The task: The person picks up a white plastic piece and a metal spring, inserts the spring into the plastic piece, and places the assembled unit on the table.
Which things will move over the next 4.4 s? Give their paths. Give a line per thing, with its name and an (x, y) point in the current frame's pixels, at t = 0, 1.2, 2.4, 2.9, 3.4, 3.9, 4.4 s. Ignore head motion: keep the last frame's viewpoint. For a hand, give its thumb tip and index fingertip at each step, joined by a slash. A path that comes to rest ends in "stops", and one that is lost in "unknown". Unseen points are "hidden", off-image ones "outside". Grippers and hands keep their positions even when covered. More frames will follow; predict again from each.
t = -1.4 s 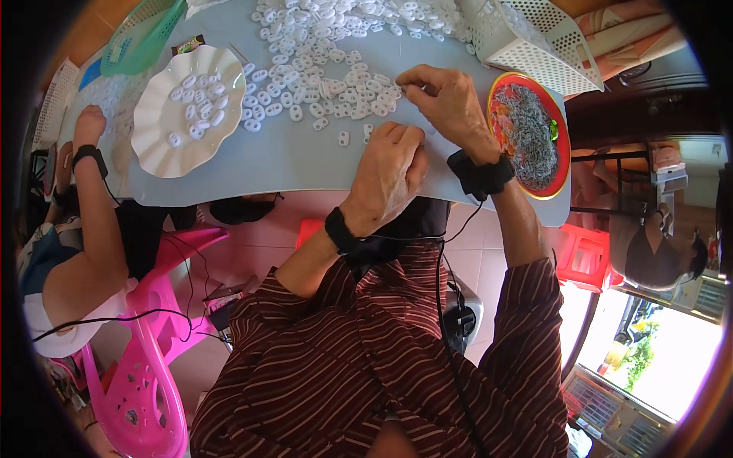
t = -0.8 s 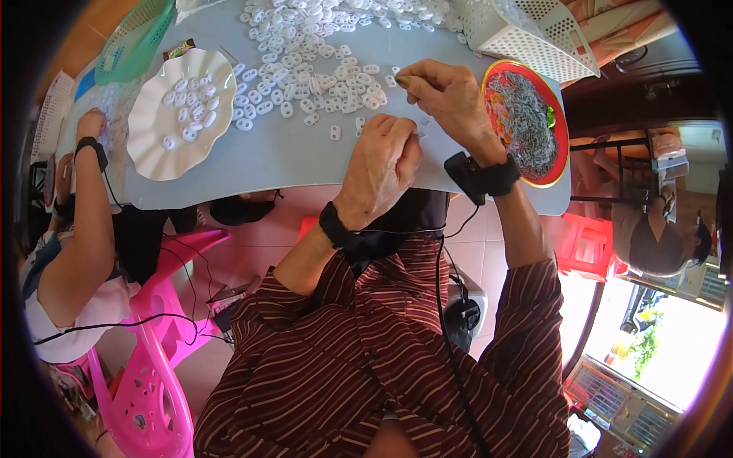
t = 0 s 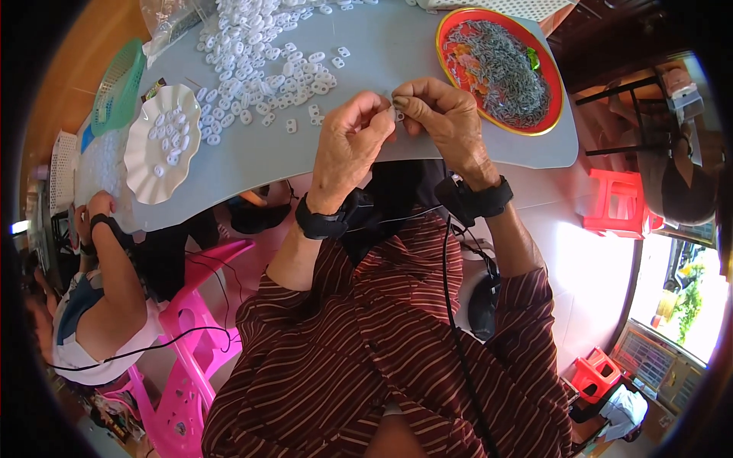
white plastic piece: (397, 113) (374, 114) (404, 113) (406, 112) stops
left hand: (391, 111)/(390, 120) (369, 114)/(373, 117) (400, 110)/(403, 118) (402, 109)/(402, 118) (403, 110)/(402, 117) (408, 115)/(406, 122) (406, 118)/(406, 123)
right hand: (400, 99)/(395, 99) (397, 91)/(396, 92) (418, 104)/(415, 92) (418, 105)/(417, 93) (419, 106)/(415, 99) (412, 105)/(418, 111) (417, 108)/(415, 112)

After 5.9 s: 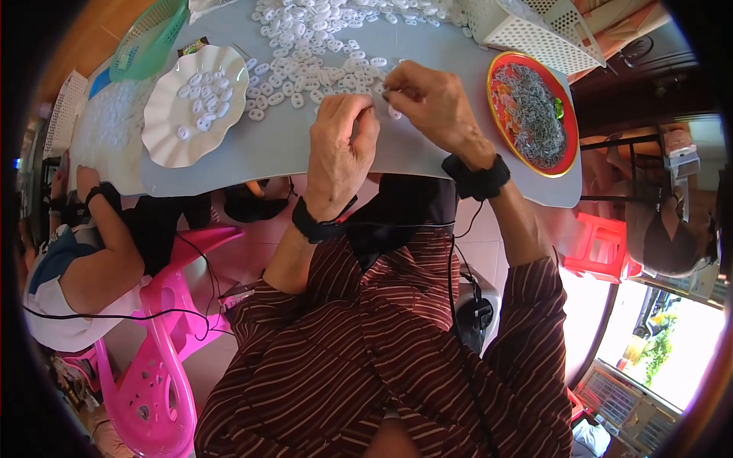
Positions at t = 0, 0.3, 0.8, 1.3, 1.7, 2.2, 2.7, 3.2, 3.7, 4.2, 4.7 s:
white plastic piece: (386, 94) (437, 108) (445, 125) (462, 121) (462, 124) (451, 125) (443, 130) (439, 133) (437, 130) (438, 135) (440, 137)
white plastic piece: (395, 112) (398, 112) (424, 112) (455, 125) (452, 127) (443, 113) (444, 116) (447, 123) (441, 121) (441, 130) (442, 135)
left hand: (370, 112)/(372, 106) (394, 120)/(398, 110) (415, 113)/(418, 104) (449, 126)/(447, 114) (448, 124)/(448, 140) (434, 110)/(437, 124) (434, 113)/(427, 124) (438, 118)/(428, 129) (432, 116)/(422, 130) (430, 121)/(413, 131) (434, 129)/(417, 134)
right hand: (394, 94)/(393, 85) (439, 109)/(439, 103) (445, 131)/(447, 123) (466, 123)/(460, 118) (462, 128)/(459, 122) (451, 131)/(450, 118) (444, 135)/(451, 112) (444, 136)/(448, 113) (441, 137)/(443, 116) (428, 143)/(440, 125) (427, 145)/(442, 134)

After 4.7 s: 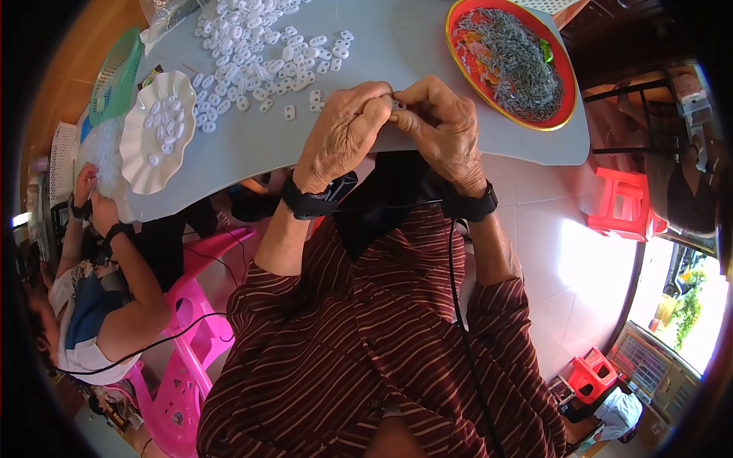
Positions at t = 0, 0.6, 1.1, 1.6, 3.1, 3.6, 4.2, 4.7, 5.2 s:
white plastic piece: (397, 105) (409, 90) hidden hidden hidden hidden hidden hidden hidden
white plastic piece: (396, 103) (407, 88) hidden hidden hidden hidden hidden hidden hidden
white plastic piece: hidden hidden hidden (357, 49) (362, 80) (367, 83) (366, 83) (357, 86) (349, 75)
left hand: (384, 99)/(370, 107) (381, 90)/(377, 105) (355, 93)/(357, 111) (365, 102)/(364, 109) (355, 80)/(361, 82) (359, 83)/(365, 80) (357, 84)/(364, 87) (341, 82)/(372, 100) (330, 75)/(348, 75)
right hand: (385, 117)/(400, 102) (418, 91)/(416, 74) outside (362, 37)/(361, 31) (390, 79)/(388, 77) (398, 91)/(398, 89) (381, 79)/(380, 78) (365, 83)/(362, 75) (417, 42)/(414, 38)

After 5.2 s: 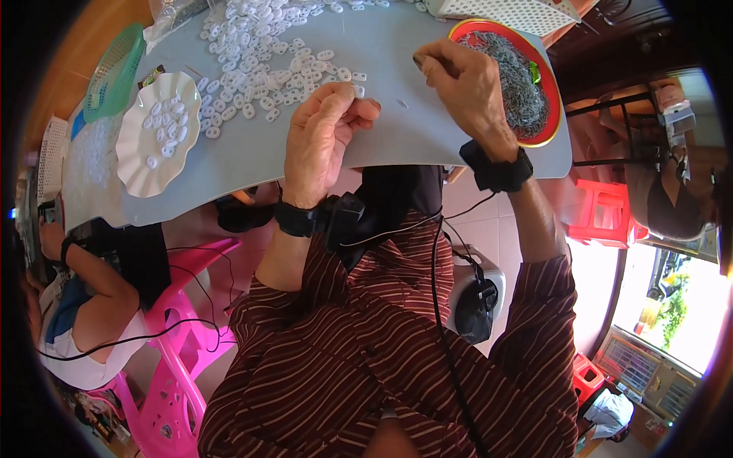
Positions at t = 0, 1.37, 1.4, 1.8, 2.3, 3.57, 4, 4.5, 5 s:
white plastic piece: (359, 90) (376, 111) (376, 111) (383, 112) (384, 111) (388, 110) (389, 107) stops
left hand: (341, 90)/(357, 90) (370, 110)/(376, 111) (371, 110)/(376, 111) (378, 112)/(380, 114) (380, 111)/(382, 113) (381, 114)/(387, 113) (383, 109)/(384, 114) stops
right hand: (422, 64)/(419, 59) (393, 95)/(382, 94) (393, 97)/(383, 96) (396, 98)/(389, 90) (394, 102)/(389, 96) (397, 103)/(396, 92) (397, 98)/(393, 92) (392, 98)/(394, 105) (400, 89)/(396, 99)

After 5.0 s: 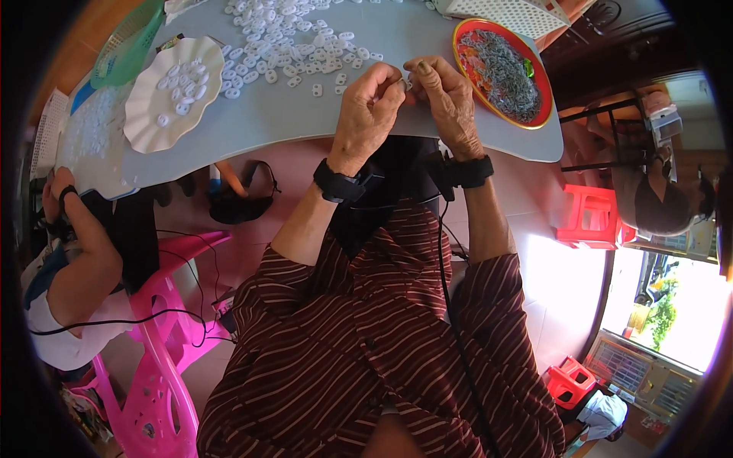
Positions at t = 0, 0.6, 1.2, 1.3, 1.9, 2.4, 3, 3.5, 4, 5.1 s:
white plastic piece: (408, 84) (406, 81) (396, 88) (393, 87) (391, 89) (402, 81) (418, 75) (415, 77) (425, 75) hidden
white plastic piece: hidden hidden hidden hidden hidden (389, 90) (389, 90) (406, 90) (446, 46) hidden
white plastic piece: hidden hidden hidden hidden hidden hidden hidden (392, 86) hidden (422, 93)
left hand: (403, 85)/(400, 88) (405, 84)/(403, 85) (330, 83)/(333, 77) (330, 88)/(335, 80) (367, 80)/(376, 52) (339, 69)/(346, 60) (380, 98)/(387, 84) (373, 101)/(376, 86) (389, 86)/(394, 68) (399, 92)/(400, 84)
right hand: (415, 68)/(409, 79) (408, 75)/(407, 84) (397, 84)/(399, 86) (393, 87)/(396, 88) (391, 92)/(394, 90) (399, 85)/(400, 85) (416, 75)/(414, 74) (414, 77)/(412, 76) (424, 76)/(420, 73) (424, 32)/(429, 29)

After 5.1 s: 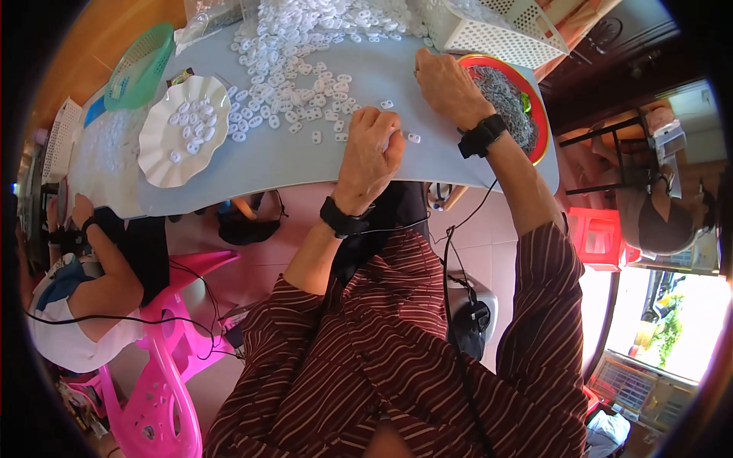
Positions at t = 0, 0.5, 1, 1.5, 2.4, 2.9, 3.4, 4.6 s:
white plastic piece: hidden hidden (405, 136) (422, 134) (412, 139) (411, 139) (410, 145) (409, 145)
left hand: (394, 135)/(395, 128) (388, 132)/(393, 119) (385, 135)/(387, 130) (390, 133)/(391, 124) (378, 137)/(382, 126) (389, 127)/(388, 123) (400, 125)/(402, 136) (410, 133)/(398, 144)
right hand: (420, 70)/(425, 67) (399, 94)/(399, 93) (411, 138)/(407, 135) (424, 135)/(417, 136) (414, 140)/(412, 141) (416, 140)/(411, 139) (413, 143)/(412, 133) (411, 148)/(411, 133)

